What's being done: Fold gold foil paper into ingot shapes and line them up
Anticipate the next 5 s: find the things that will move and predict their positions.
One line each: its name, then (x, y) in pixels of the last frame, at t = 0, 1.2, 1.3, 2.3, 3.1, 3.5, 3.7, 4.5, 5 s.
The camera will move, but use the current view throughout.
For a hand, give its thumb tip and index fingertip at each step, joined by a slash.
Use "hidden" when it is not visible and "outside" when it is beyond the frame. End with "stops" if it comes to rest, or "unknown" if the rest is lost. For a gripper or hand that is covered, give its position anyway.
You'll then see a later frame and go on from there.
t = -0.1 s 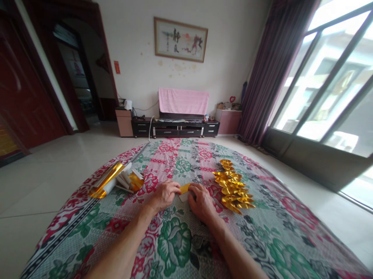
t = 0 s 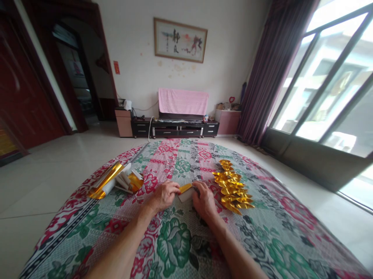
right hand: (197, 193)/(191, 185) (195, 190)/(191, 186) (195, 190)/(191, 186) (194, 192)/(190, 184) (190, 200)/(184, 193) (190, 200)/(184, 193) (187, 200)/(181, 194) (185, 196)/(183, 199) (187, 197)/(185, 199)

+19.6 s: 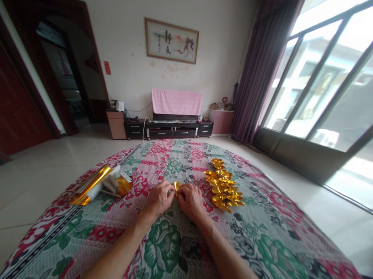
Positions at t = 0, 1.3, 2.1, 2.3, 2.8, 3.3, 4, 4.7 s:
gold foil paper sheet: (177, 187) (179, 192) (177, 193) stops
left hand: (172, 190)/(175, 192) (172, 193)/(180, 193) (172, 192)/(177, 194) (173, 192)/(177, 196) (174, 196)/(178, 196) (174, 198)/(175, 198) (171, 198)/(174, 199) (170, 198)/(174, 199)
right hand: (180, 194)/(178, 195) (187, 196)/(178, 189) (182, 199)/(176, 200) (181, 202)/(175, 202) (180, 198)/(175, 201) (179, 196)/(176, 198) stops

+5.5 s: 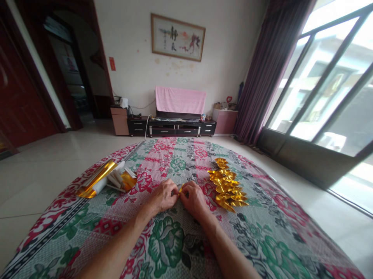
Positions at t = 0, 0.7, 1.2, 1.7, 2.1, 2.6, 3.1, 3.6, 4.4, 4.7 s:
left hand: (176, 194)/(177, 195) (176, 195)/(178, 196) (175, 195)/(178, 196) (177, 194)/(178, 190) (176, 195)/(179, 189) (175, 195)/(179, 191) (170, 188)/(175, 183) (173, 187)/(175, 190) (176, 195)/(178, 195) (178, 193)/(179, 195)
right hand: (183, 193)/(181, 196) (185, 193)/(183, 196) (186, 193)/(181, 195) (183, 193)/(180, 195) (187, 193)/(181, 193) (187, 194)/(180, 194) (187, 189)/(183, 188) (183, 191)/(184, 182) (186, 197)/(179, 196) (185, 200)/(180, 194)

